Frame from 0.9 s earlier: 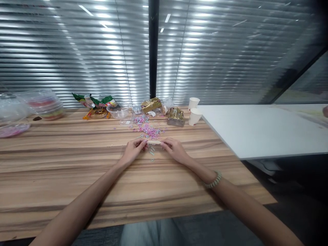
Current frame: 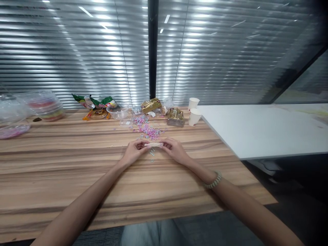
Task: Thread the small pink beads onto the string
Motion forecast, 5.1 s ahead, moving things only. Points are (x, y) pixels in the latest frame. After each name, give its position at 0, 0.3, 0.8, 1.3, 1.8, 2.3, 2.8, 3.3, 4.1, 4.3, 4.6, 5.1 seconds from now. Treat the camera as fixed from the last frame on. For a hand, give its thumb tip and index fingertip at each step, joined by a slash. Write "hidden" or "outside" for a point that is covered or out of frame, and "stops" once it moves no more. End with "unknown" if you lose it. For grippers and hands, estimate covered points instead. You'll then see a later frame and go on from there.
right hand: (160, 146)/(157, 142) (160, 146)/(156, 143) (160, 148)/(157, 147) (160, 149)/(156, 148) (160, 148)/(156, 147) (160, 147)/(157, 146) (161, 147)/(157, 145) (160, 149)/(156, 146) (160, 150)/(155, 149) stops

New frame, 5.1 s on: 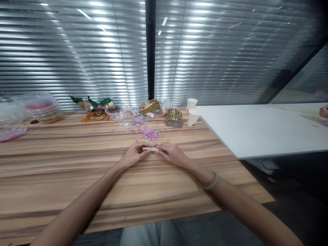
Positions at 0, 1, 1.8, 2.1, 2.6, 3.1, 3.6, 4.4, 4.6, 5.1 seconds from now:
left hand: (152, 151)/(154, 148) (150, 149)/(151, 147) (151, 149)/(150, 147) (151, 149)/(152, 147) (150, 148)/(151, 145) (150, 147)/(151, 147) (150, 150)/(152, 149) (145, 144)/(145, 143) stops
right hand: (158, 152)/(155, 150) (158, 151)/(154, 148) (159, 149)/(154, 148) (160, 146)/(156, 144) (158, 148)/(156, 142) (159, 148)/(157, 146) (160, 150)/(157, 150) (159, 145)/(155, 143) stops

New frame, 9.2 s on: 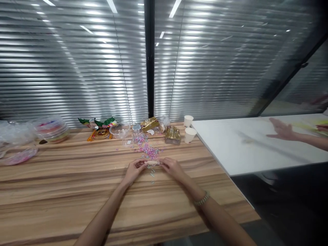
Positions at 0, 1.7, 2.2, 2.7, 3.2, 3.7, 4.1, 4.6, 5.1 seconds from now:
beige wooden stick bundle: (153, 163) (135, 162) (120, 160) outside hidden hidden hidden hidden hidden
beige wooden stick bundle: (247, 141) hidden (171, 164) (156, 159) (156, 156) (151, 168) (149, 171) (151, 169) (150, 167)
left hand: (149, 164)/(148, 162) (137, 155)/(137, 153) (127, 159)/(125, 156) (64, 163)/(65, 159) (118, 150)/(119, 151) (147, 163)/(147, 165) (147, 164)/(147, 166) (149, 165)/(148, 169) (148, 164)/(148, 169)

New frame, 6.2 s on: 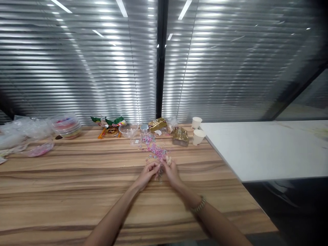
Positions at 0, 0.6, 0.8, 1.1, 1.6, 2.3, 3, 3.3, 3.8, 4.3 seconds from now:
beige wooden stick bundle: (169, 161) (165, 162) (165, 161) (159, 161) (156, 164) (155, 161) (155, 161) (155, 161) (156, 161) (154, 166)
left hand: (160, 166)/(159, 171) (154, 162)/(157, 164) (154, 161)/(155, 157) (155, 163)/(154, 158) (156, 164)/(156, 160) (152, 160)/(150, 157) (156, 164)/(155, 159) (155, 164)/(154, 160) (152, 161)/(153, 159) (153, 163)/(155, 160)
right hand: (161, 160)/(161, 161) (156, 163)/(157, 166) (158, 162)/(157, 160) (159, 162)/(155, 165) (157, 163)/(154, 168) (155, 166)/(154, 169) (157, 164)/(156, 168) (157, 164)/(156, 169) (156, 166)/(155, 173) (156, 168)/(159, 175)

